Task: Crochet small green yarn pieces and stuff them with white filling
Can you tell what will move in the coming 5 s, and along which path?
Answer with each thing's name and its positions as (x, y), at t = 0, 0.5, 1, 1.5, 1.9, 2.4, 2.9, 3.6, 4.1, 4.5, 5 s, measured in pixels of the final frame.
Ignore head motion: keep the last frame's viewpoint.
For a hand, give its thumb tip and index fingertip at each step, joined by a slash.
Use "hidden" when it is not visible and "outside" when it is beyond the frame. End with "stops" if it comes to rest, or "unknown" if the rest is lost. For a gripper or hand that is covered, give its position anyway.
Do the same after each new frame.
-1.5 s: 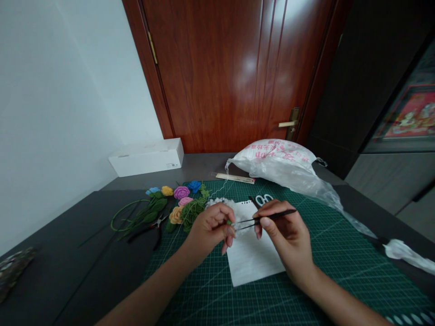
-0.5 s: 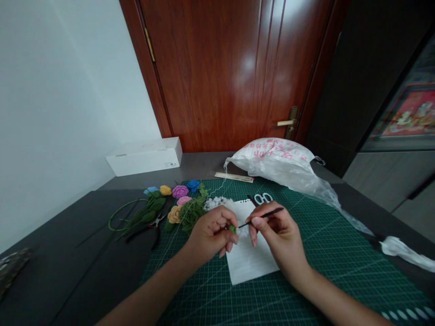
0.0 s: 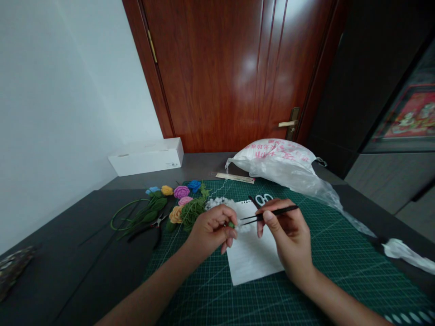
black tweezers: (269, 215) (268, 223) (263, 216) (273, 216) (271, 215) (261, 221) (269, 215) (267, 216) (260, 221) (271, 214) (266, 216)
right hand: (265, 212)/(266, 215) (261, 222)/(260, 224) (257, 214)/(261, 220) (268, 214)/(269, 216) (263, 213)/(264, 217) (252, 221)/(255, 224) (265, 213)/(266, 214) (263, 213)/(265, 216) (254, 220)/(257, 222) (269, 211)/(268, 213) (260, 213)/(262, 218)

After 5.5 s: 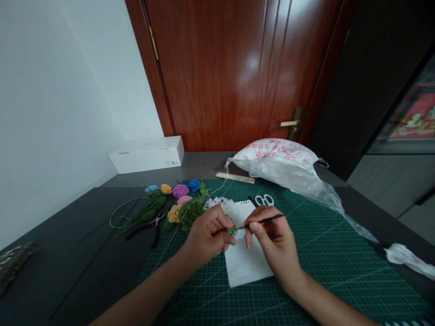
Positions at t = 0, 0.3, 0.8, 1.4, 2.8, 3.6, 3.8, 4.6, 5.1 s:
black tweezers: (259, 222) (276, 210) (257, 220) (266, 212) (258, 231) (259, 221) (261, 222) (265, 215) (262, 220)
small green crochet piece: (231, 231) (227, 220) (229, 221) (228, 222) (232, 229) stops
tuft of white filling: (239, 235) (237, 221) (239, 221) hidden hidden hidden hidden hidden hidden
left hand: (236, 239)/(223, 229) (230, 228)/(220, 222) (231, 226)/(223, 220) (230, 213)/(229, 214) (234, 219)/(233, 229) (232, 216)/(230, 225) (232, 216)/(229, 226) (233, 215)/(231, 222) (234, 218)/(229, 227)
right hand: (252, 222)/(253, 225) (278, 203)/(273, 211) (240, 219)/(242, 221) (259, 200)/(250, 209) (243, 229)/(246, 237) (249, 224)/(250, 222) (251, 221)/(251, 224) (255, 218)/(256, 216) (252, 221)/(252, 225)

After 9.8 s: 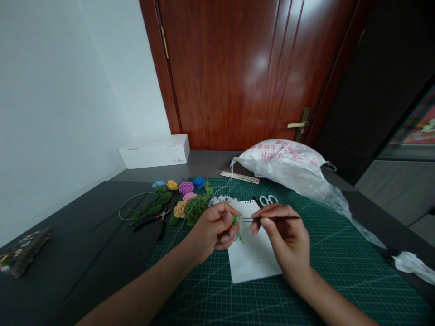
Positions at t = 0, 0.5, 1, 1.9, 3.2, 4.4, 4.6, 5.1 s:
black tweezers: (271, 218) (270, 219) (266, 230) (270, 235) (269, 221) (273, 230) (272, 234) (265, 228)
small green crochet piece: (235, 220) (237, 222) (238, 226) (236, 224) (238, 225) (238, 222) (238, 224) (238, 230)
left hand: (238, 214)/(237, 218) (238, 216)/(240, 220) (240, 222)/(239, 222) (236, 219)/(239, 221) (239, 222)/(240, 223) (238, 218)/(239, 219) (239, 220)/(239, 221) (244, 228)/(237, 225)
right hand: (264, 218)/(264, 220) (263, 218)/(263, 223) (252, 227)/(251, 234) (258, 233)/(256, 236) (258, 221)/(259, 225) (260, 228)/(256, 231) (258, 231)/(254, 232) (251, 226)/(247, 234)

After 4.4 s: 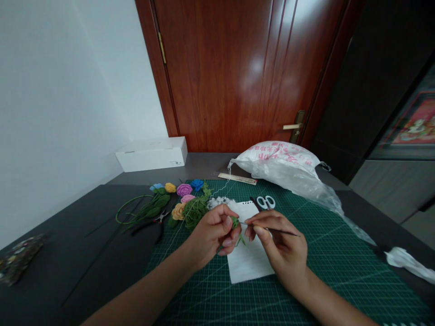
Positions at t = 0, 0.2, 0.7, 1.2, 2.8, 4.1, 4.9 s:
black tweezers: (268, 228) (268, 233) (261, 227) (273, 213) hidden (251, 221) (258, 216)
small green crochet piece: (235, 222) (236, 224) (235, 229) (226, 208) (226, 217) (231, 226) (231, 225)
left hand: (235, 218)/(237, 219) (236, 220)/(236, 221) (241, 228)/(234, 225) (234, 214)/(228, 208) (231, 222)/(234, 206) (239, 231)/(237, 225) (239, 232)/(238, 220)
right hand: (256, 227)/(252, 230) (254, 230)/(250, 231) (247, 225)/(244, 233) (268, 210)/(267, 214) unknown

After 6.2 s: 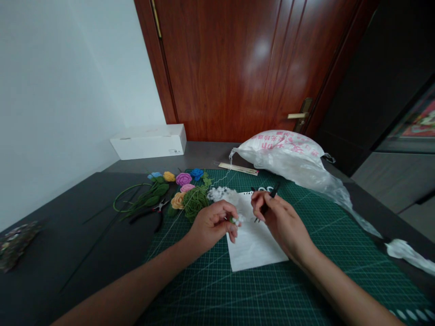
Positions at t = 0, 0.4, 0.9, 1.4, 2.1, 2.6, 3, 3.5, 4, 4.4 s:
black tweezers: (267, 203) (264, 205) (260, 211) (262, 215) (262, 215) (272, 211) (264, 217) (259, 215) (267, 225) (264, 237)
left hand: (240, 229)/(236, 220) (236, 228)/(233, 219) (239, 231)/(234, 222) (233, 228)/(235, 221) (232, 231)/(236, 222) (231, 227)/(235, 222) (232, 228)/(234, 222) (226, 234)/(234, 223) (240, 223)/(234, 213) (239, 228)/(230, 221)
right hand: (263, 195)/(255, 209) (259, 203)/(262, 202) (251, 211)/(255, 214) (258, 214)/(259, 215) (255, 214)/(255, 217) (264, 210)/(266, 211) (258, 217)/(256, 220) (250, 216)/(251, 221) (257, 225)/(255, 229) (253, 233)/(249, 243)

